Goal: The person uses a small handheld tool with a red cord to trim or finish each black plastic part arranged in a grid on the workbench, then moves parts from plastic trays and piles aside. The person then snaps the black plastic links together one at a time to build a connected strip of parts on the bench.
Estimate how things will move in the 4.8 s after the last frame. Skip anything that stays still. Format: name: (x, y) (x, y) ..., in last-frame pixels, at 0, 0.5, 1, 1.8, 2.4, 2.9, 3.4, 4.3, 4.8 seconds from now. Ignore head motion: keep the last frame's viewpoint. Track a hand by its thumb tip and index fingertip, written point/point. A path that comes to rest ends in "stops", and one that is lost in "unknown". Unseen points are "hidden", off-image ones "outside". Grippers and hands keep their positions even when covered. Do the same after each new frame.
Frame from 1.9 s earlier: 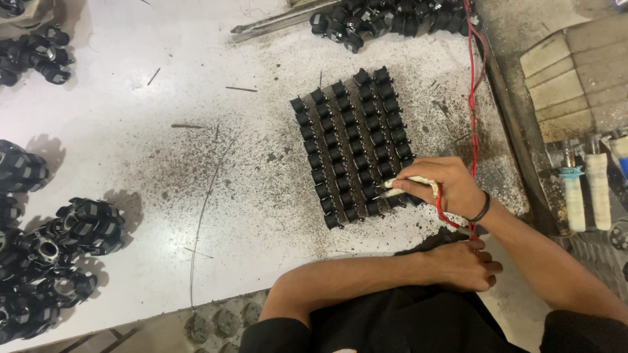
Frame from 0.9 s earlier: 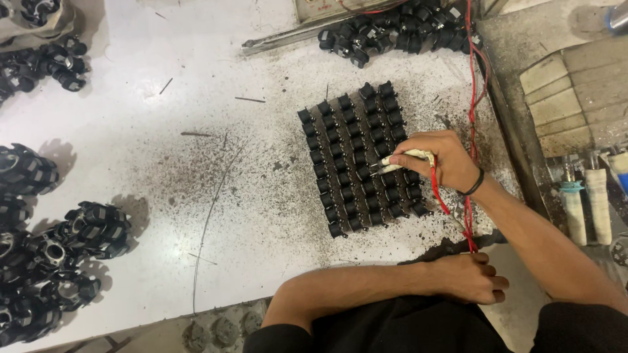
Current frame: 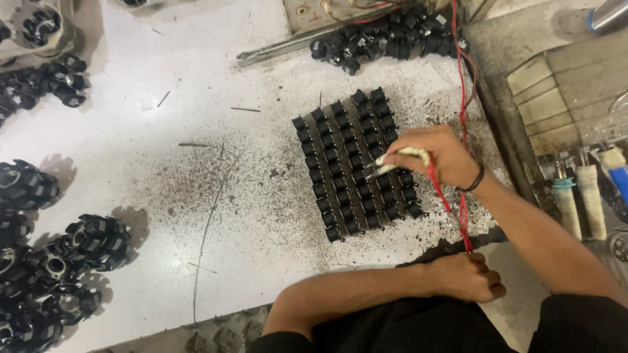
white taped two-prong probe with red cord: (394, 159) (388, 150) (385, 150) (383, 134) (378, 119) (379, 106) (378, 89) (349, 94) (352, 110)
left hand: (488, 290)/(487, 285) (488, 287)/(486, 282) (490, 284)/(492, 280) (491, 282)/(493, 278) (490, 278)/(495, 273) (492, 273)/(498, 270) (498, 273)/(507, 270) (486, 277)/(504, 271) (491, 280)/(508, 276)
right hand: (390, 164)/(390, 156) (385, 153)/(386, 146) (382, 153)/(381, 145) (375, 138)/(377, 132) (374, 121)/(373, 114) (374, 109)/(376, 103) (373, 94)/(374, 87) (339, 96)/(340, 90) (344, 112)/(344, 107)

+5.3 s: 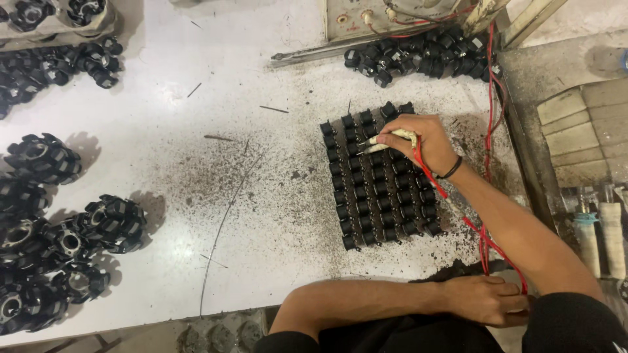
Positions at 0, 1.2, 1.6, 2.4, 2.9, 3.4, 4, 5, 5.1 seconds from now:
white taped two-prong probe with red cord: (388, 139) (393, 169) (400, 183) (400, 203) (402, 217) (413, 232) (409, 232) (380, 221) (379, 220)
left hand: (509, 315)/(525, 315) (503, 317)/(519, 317) (504, 317)/(521, 316) (499, 319)/(508, 313) (492, 316)/(497, 313) (495, 317)/(502, 314) (497, 314)/(512, 309) (491, 314)/(510, 308) (488, 312)/(503, 308)
right hand: (379, 141)/(380, 135) (386, 171)/(386, 164) (395, 182)/(395, 178) (394, 205)/(392, 196) (397, 222)/(396, 212) (407, 237)/(406, 228) (400, 240)/(400, 231) (372, 225)/(370, 219) (371, 225)/(369, 217)

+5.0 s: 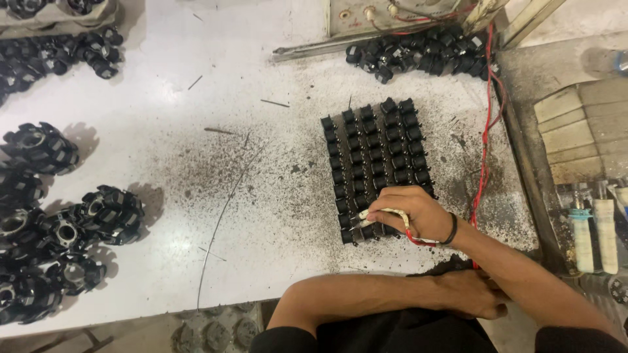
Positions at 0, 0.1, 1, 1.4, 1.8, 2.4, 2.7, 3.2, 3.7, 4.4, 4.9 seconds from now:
white taped two-prong probe with red cord: (380, 216) (379, 215) (382, 211) (375, 197) (382, 186) (370, 182) (374, 166) (368, 166) (365, 150) (365, 135) (366, 120)
left hand: (487, 311)/(506, 305) (483, 309)/(498, 305) (491, 310)/(500, 305) (494, 311)/(501, 305) (494, 312)/(503, 308) (515, 318)/(543, 303) (527, 291)/(549, 285) (516, 259)/(533, 253) (519, 263)/(522, 251) (520, 282)/(522, 272) (522, 288)/(527, 274)
right hand: (372, 220)/(369, 214) (371, 220)/(369, 212) (376, 218)/(373, 207) (368, 200)/(366, 195) (375, 192)/(371, 186) (366, 186)/(364, 179) (369, 168)/(368, 162) (363, 169)/(362, 162) (359, 153)/(358, 148) (357, 138)/(358, 132) (360, 123)/(360, 118)

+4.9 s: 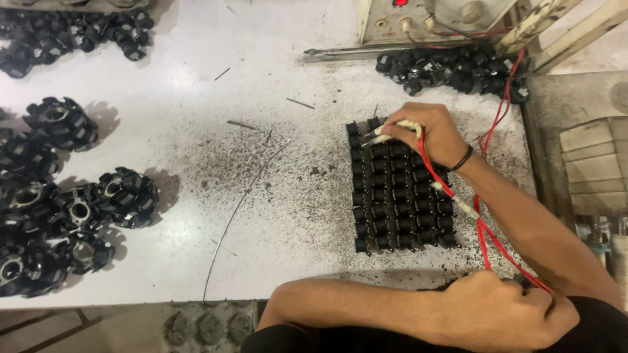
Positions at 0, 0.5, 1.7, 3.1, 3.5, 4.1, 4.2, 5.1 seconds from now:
white taped two-prong probe with red cord: (392, 130) (387, 129) (374, 120) outside hidden hidden hidden hidden
bunch of black plastic bobbins: (354, 141) (354, 141) (354, 141) (354, 141) (354, 141) (371, 139) (364, 140) (344, 137)
left hand: (541, 319)/(548, 304) (539, 302)/(552, 286) (498, 295)/(525, 276) (420, 160)/(435, 140) (148, 320)/(143, 318) (252, 252)/(248, 253) (254, 248)/(250, 248) outside
right hand: (386, 133)/(387, 128) (380, 132)/(381, 126) (364, 122)/(369, 116) outside (458, 124)/(433, 108) (390, 149)/(369, 148) (384, 150)/(366, 148) (347, 144)/(332, 136)

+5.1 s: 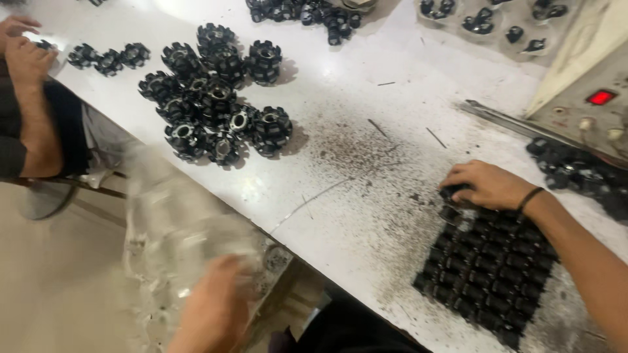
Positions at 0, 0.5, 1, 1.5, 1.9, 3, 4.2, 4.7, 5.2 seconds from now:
large clear plastic tray with round cups: (191, 250) (329, 201) (326, 205) (329, 197) (330, 199) (335, 193) stops
bunch of black plastic bobbins: (456, 191) (542, 158) (459, 159) (453, 132) stops
bunch of black plastic bobbins: hidden hidden hidden (444, 228) (446, 228) (424, 172) stops
bunch of black plastic bobbins: hidden hidden hidden hidden hidden hidden (470, 250) (378, 141) (378, 141)
bunch of black plastic bobbins: hidden hidden hidden hidden hidden hidden (451, 282) (451, 282) (430, 240)
left hand: (241, 296)/(244, 274) (482, 193)/(487, 172) (374, 138)/(394, 111) (369, 125)/(380, 98) (341, 175)/(345, 149) (350, 161)/(360, 141) (352, 163)/(363, 138) (351, 163)/(357, 126) (356, 166)/(356, 127)
right hand: (453, 200)/(442, 186) (525, 171)/(528, 148) (470, 192)/(450, 181) (447, 256)/(428, 247) (447, 236)/(433, 229) (405, 228)/(386, 215) (474, 258)/(451, 250) (412, 185)/(398, 177) (428, 252)/(422, 235)

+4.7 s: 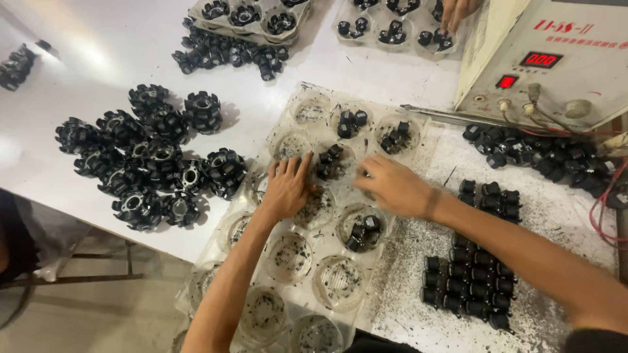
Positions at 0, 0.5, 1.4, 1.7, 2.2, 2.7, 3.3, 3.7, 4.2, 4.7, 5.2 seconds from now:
bunch of black plastic bobbins: (431, 279) (401, 244) (310, 201) stops
bunch of black plastic bobbins: hidden (467, 201) (438, 176) (314, 107) stops
bunch of black plastic bobbins: hidden hidden hidden hidden (462, 248) (293, 152) (292, 137) stops
single black plastic bobbin: hidden hidden hidden hidden hidden hidden (275, 175) (287, 148) (281, 140) stops
bunch of black plastic bobbins: hidden hidden hidden hidden hidden hidden (492, 199) (488, 212) (453, 199) (319, 185) (319, 185)
left hand: (311, 187)/(307, 151) (316, 190)/(307, 153) (306, 177)/(300, 159) (305, 174)/(287, 140) (306, 175)/(291, 144) (301, 187)/(268, 149) (282, 179)/(277, 162) (287, 156)/(281, 147) (316, 179)/(299, 153) (319, 169)/(295, 148) (312, 162)/(288, 144)
right hand: (372, 196)/(357, 191) (403, 256)/(394, 240) (438, 188)/(417, 182) (327, 115)/(311, 109) (474, 260)/(449, 258) (306, 163)/(290, 156) (495, 191)/(481, 182) (500, 217)/(470, 213) (450, 212)/(432, 200) (408, 214)/(375, 205) (494, 272)/(467, 256)

